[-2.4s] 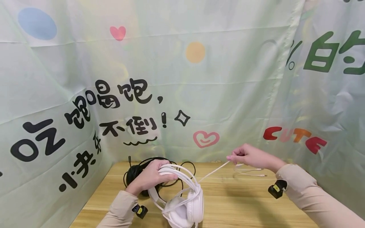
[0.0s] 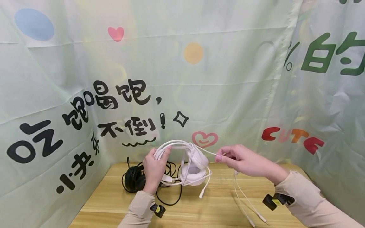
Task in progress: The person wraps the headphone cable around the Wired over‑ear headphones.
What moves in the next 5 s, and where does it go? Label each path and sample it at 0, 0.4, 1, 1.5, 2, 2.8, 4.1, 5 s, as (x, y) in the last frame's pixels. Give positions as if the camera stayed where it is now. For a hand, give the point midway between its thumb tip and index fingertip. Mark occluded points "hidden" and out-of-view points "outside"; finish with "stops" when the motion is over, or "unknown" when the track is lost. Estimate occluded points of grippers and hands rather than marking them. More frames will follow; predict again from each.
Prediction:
white wired over-ear headphones: (186, 165) (185, 160) (184, 158) (183, 156) (185, 152) (187, 150) (195, 151) (195, 144)
left hand: (169, 154) (168, 151) (164, 150) (162, 149) (160, 147) (161, 146) (173, 148) (164, 144)
right hand: (221, 163) (218, 164) (215, 169) (211, 174) (207, 179) (203, 184) (197, 177) (201, 185)

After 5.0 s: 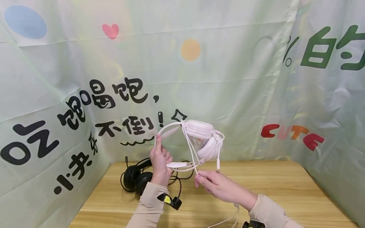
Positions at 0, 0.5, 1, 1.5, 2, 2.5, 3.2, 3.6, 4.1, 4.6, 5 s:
white wired over-ear headphones: (193, 143) (193, 143) (193, 147) (194, 154) (193, 165) (195, 176) (197, 183) (198, 187) (198, 191) (196, 200) (198, 200)
left hand: (161, 143) (160, 144) (157, 145) (157, 147) (157, 151) (162, 157) (165, 162) (167, 165) (169, 167) (176, 173) (181, 173)
right hand: (200, 184) (205, 185) (214, 187) (224, 187) (229, 184) (235, 181) (236, 177) (240, 176) (243, 174) (252, 166) (248, 157)

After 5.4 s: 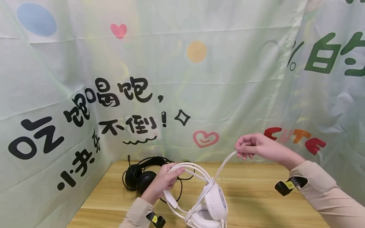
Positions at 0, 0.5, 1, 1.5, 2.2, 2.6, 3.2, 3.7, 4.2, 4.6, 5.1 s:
white wired over-ear headphones: (202, 198) (204, 193) (203, 185) (204, 182) (202, 175) (199, 169) stops
left hand: (186, 172) (187, 167) (186, 164) (187, 162) (183, 159) (181, 154) (181, 153) (180, 152) (180, 153) (182, 154) (183, 156)
right hand: (241, 151) (222, 152) (207, 165) (204, 170) (203, 170) (202, 163) (200, 171) (200, 172) (200, 170) stops

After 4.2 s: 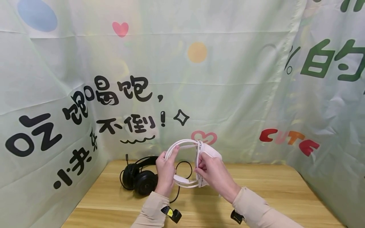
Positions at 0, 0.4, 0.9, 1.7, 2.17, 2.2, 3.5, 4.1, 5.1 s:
right hand: (199, 170) (200, 168) (200, 167) (199, 173) (203, 177) (203, 177) (202, 183) (203, 186) (207, 182)

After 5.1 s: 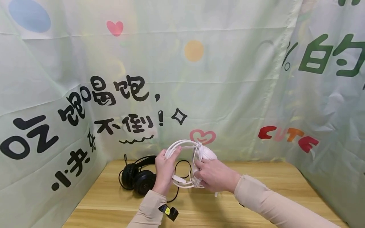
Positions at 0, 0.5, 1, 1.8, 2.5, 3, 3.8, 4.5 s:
white wired over-ear headphones: (194, 165) (196, 162) (197, 162) (200, 163) (216, 170) (233, 179) (251, 190) (249, 191)
left hand: (179, 153) (180, 151) (179, 151) (183, 152) (193, 155) (207, 157) (224, 165) (225, 170)
right hand: (205, 181) (206, 168) (214, 176) (214, 174) (222, 155) (219, 155) (237, 165) (245, 169)

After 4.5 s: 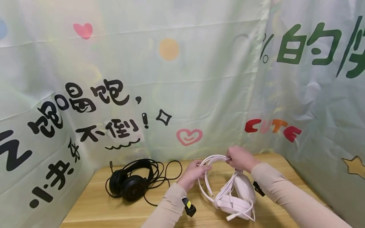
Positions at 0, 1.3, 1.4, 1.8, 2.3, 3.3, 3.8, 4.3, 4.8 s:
white wired over-ear headphones: (230, 189) (242, 183) (243, 183) (245, 183) stops
left hand: (213, 167) (189, 171) (187, 171) (183, 172) (179, 169) (169, 160) (162, 161) (155, 162) (157, 172)
right hand: (232, 165) (261, 173) (263, 174) (266, 176) (267, 168) (228, 161) (201, 176) (185, 184) (176, 188)

